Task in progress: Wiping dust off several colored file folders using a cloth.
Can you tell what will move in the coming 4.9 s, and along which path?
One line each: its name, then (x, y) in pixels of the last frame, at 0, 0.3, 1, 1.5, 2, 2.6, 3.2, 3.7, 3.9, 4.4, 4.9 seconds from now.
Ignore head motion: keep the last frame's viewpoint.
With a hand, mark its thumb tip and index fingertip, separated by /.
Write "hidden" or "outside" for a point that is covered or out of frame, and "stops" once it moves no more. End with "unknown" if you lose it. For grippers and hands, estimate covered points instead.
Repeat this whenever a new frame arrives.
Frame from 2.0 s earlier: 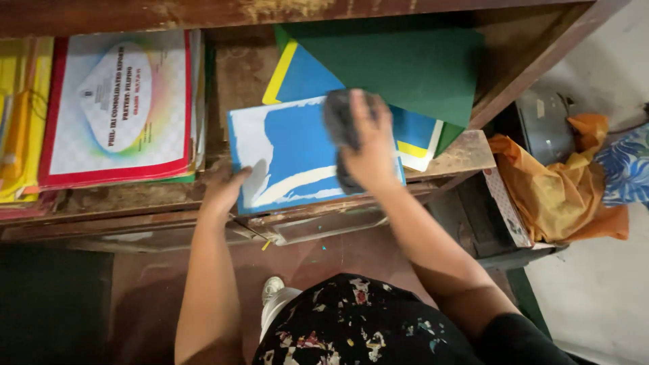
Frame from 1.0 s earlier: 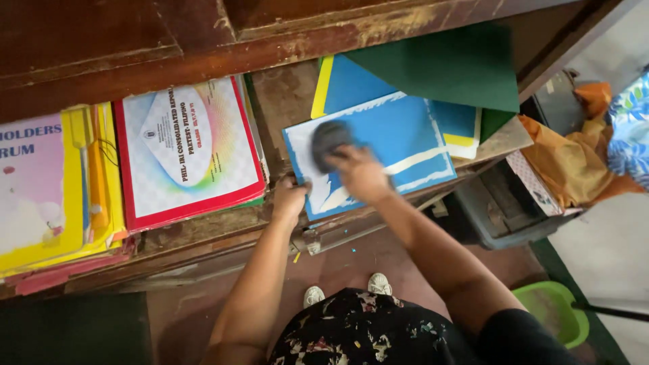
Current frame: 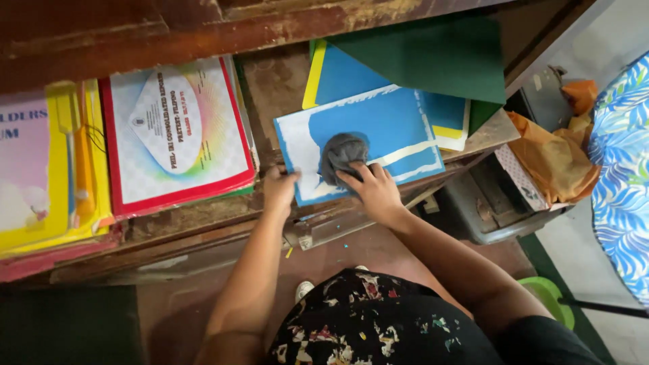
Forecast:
gray cloth: (343, 156) (362, 137) (405, 191) (435, 126) (332, 132) (321, 140) (400, 118) (395, 129) (363, 142) (416, 154) (331, 176)
blue folder with torn white patches: (359, 144) (365, 134) (374, 125) (338, 170) (336, 172) (335, 172) (333, 146) (338, 145) (337, 144) (336, 142) (333, 139)
left hand: (301, 172)/(293, 169) (292, 174)/(300, 171) (310, 162)/(302, 164) (297, 171)/(283, 161) (298, 158)/(289, 150) (290, 158)/(286, 150) (284, 166)/(283, 164) (303, 172)/(296, 168) stops
right hand: (355, 199)/(340, 174) (370, 167)/(361, 154) (417, 149)/(422, 141) (426, 147)/(446, 132) (339, 168)/(331, 155) (325, 171)/(318, 165) (400, 148)/(398, 133) (393, 157)/(392, 149) (368, 174)/(363, 171) (424, 171)/(426, 159) (352, 200)/(341, 189)

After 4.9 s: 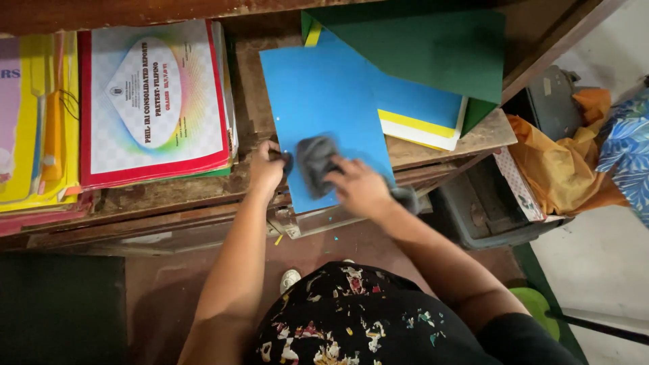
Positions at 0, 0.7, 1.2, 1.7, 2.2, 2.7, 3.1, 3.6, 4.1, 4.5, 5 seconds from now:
gray cloth: (318, 164) (411, 159) (394, 177) (435, 185) (325, 204) (390, 147) (361, 177) (407, 172) (383, 178) (352, 156) (292, 146)
blue folder with torn white patches: (326, 127) (329, 131) (320, 123) (302, 122) (310, 113) (306, 133) (303, 130) (321, 145) (309, 138) (281, 141) (226, 135)
left hand: (289, 159)/(285, 152) (288, 155)/(282, 150) (286, 148)/(284, 144) (273, 151)/(272, 149) (280, 153)/(274, 150) (279, 155)/(276, 153) (284, 159)/(280, 157) (285, 166)/(280, 157) (268, 160)/(263, 151) (251, 180)/(214, 167) (202, 181)/(170, 175)
right hand: (339, 190)/(327, 179) (415, 151)/(422, 136) (375, 162)/(385, 150) (443, 167)/(444, 167) (347, 191)/(346, 184) (409, 168)/(411, 173) (383, 169)/(384, 173) (418, 198)/(414, 174) (369, 184)/(367, 152) (347, 178)/(353, 137) (290, 180)/(296, 133)

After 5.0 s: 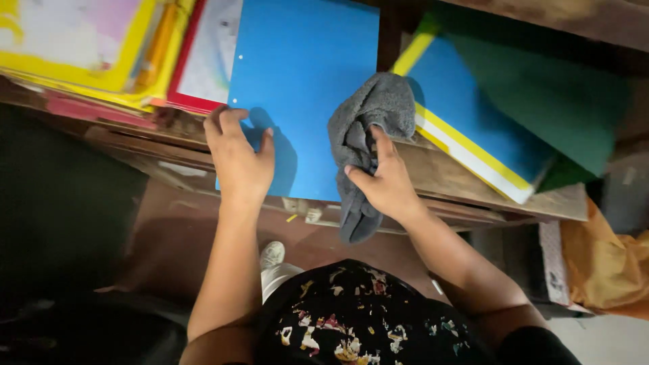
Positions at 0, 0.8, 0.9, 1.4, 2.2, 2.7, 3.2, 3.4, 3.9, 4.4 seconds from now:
gray cloth: (363, 137) (195, 51) (180, 39) (162, 24) (228, 89) (373, 172) (489, 227) (478, 224) (491, 235) (398, 170)
blue folder with torn white patches: (299, 99) (146, 33) (133, 24) (120, 3) (112, 17) stops
blue folder with white-edged inside: (477, 112) (477, 112) (477, 112) (477, 112) (477, 112) (477, 112) (490, 137) (493, 140) (449, 163) (438, 155)
left hand: (267, 134)/(243, 116) (69, 17)/(49, 2) (47, 11)/outside outside (194, 41)/(225, 40) (386, 127)/(391, 139) (435, 125)/(412, 91) (416, 108)/(407, 99) (362, 187)/(350, 171) (346, 154)/(340, 142)
right hand: (348, 169)/(371, 126) (175, 85)/(199, 40) (160, 69)/(181, 25) (138, 52)/(159, 12) (212, 105)/(224, 55) (365, 182)/(405, 139) (492, 235)/(525, 214) (480, 231)/(506, 210) (494, 229)/(519, 207) (398, 194)/(395, 176)

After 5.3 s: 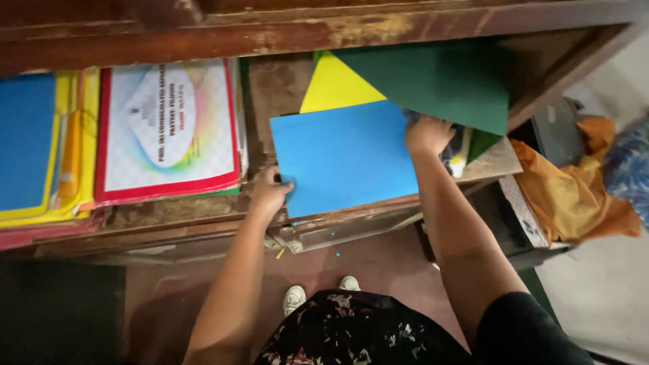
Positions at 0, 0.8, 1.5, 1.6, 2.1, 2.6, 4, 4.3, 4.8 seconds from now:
gray cloth: (446, 142) (311, 163) (379, 163) (439, 162) (430, 182) (395, 122) (330, 192) (355, 139) (351, 162)
blue folder with white-edged inside: (350, 159) (359, 152) (324, 135) (375, 146) (359, 146) (317, 184) (319, 185) (312, 148) (314, 157)
left hand: (295, 185)/(287, 173) (287, 180)/(288, 177) (302, 186)/(287, 151) (311, 189)/(279, 140) (297, 176)/(297, 172) (281, 184)/(265, 158) (273, 174)/(269, 164) (276, 149)/(261, 143) (279, 171)/(275, 160)
right hand: (414, 120)/(425, 119) (305, 175)/(293, 164) (381, 197)/(394, 169) (426, 193)/(450, 170) (420, 146)/(446, 129) (387, 146)/(397, 128) (335, 209)/(320, 196) (356, 165)/(357, 142) (357, 184)/(350, 170)

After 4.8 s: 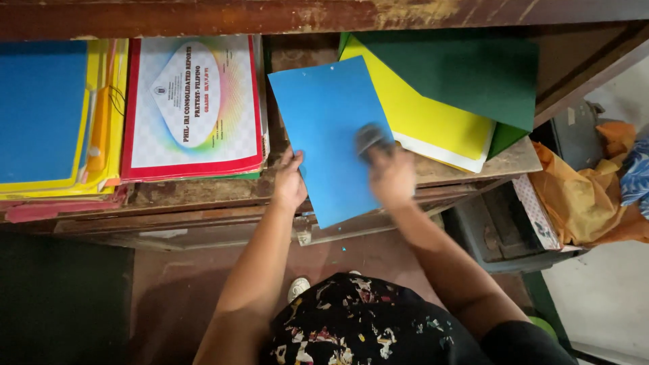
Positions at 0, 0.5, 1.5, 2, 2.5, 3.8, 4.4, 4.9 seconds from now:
gray cloth: (373, 144) (349, 155) (399, 185) (414, 182) (410, 177) (345, 88) (361, 191) (319, 171)
blue folder with white-edged inside: (335, 140) (327, 116) (339, 152) (335, 146) (336, 150) (325, 144) (323, 136) (323, 138)
left hand: (298, 152)/(294, 142) (289, 141)/(283, 129) (302, 167)/(306, 149) (392, 171)/(359, 154) (344, 165)/(348, 160) (274, 166)/(275, 162) (276, 158)/(276, 154) (293, 153)/(292, 150)
right hand: (378, 166)/(372, 152) (358, 178)/(351, 164) (393, 173)/(401, 158) (421, 175)/(406, 157) (402, 166)/(410, 149) (331, 95)/(325, 95) (352, 204)/(337, 198) (333, 192)/(315, 175)

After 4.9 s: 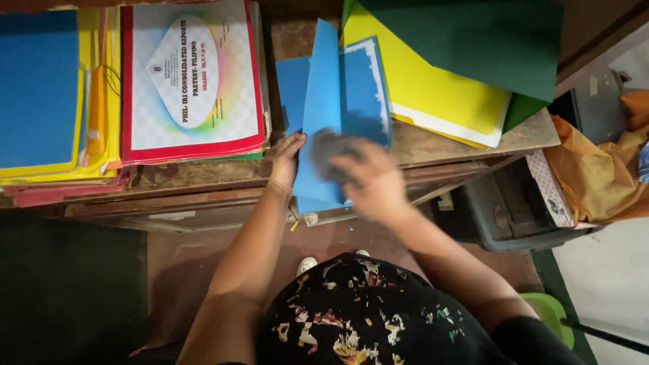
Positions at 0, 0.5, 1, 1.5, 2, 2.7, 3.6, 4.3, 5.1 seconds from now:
gray cloth: (333, 157) (390, 184) (379, 175) (419, 160) (460, 156) (401, 112) (371, 107) (324, 101) (472, 154)
blue folder with white-edged inside: (335, 122) (338, 131) (334, 128) (334, 132) (369, 120) (389, 130) (393, 126) (389, 123) (385, 142)
left hand: (304, 138)/(303, 135) (307, 142)/(304, 148) (304, 142)/(302, 146) (319, 136)/(315, 143) (292, 128)/(293, 135) (324, 177)/(320, 146) (332, 171)/(323, 142) (324, 163)/(318, 146) (316, 166)/(281, 141)
right hand: (347, 179)/(330, 162) (397, 190)/(387, 179) (397, 191)/(376, 176) (412, 166)/(418, 139) (462, 143)/(462, 128) (408, 126)/(395, 117) (354, 121)/(346, 108) (305, 118)/(290, 103) (463, 152)/(493, 132)

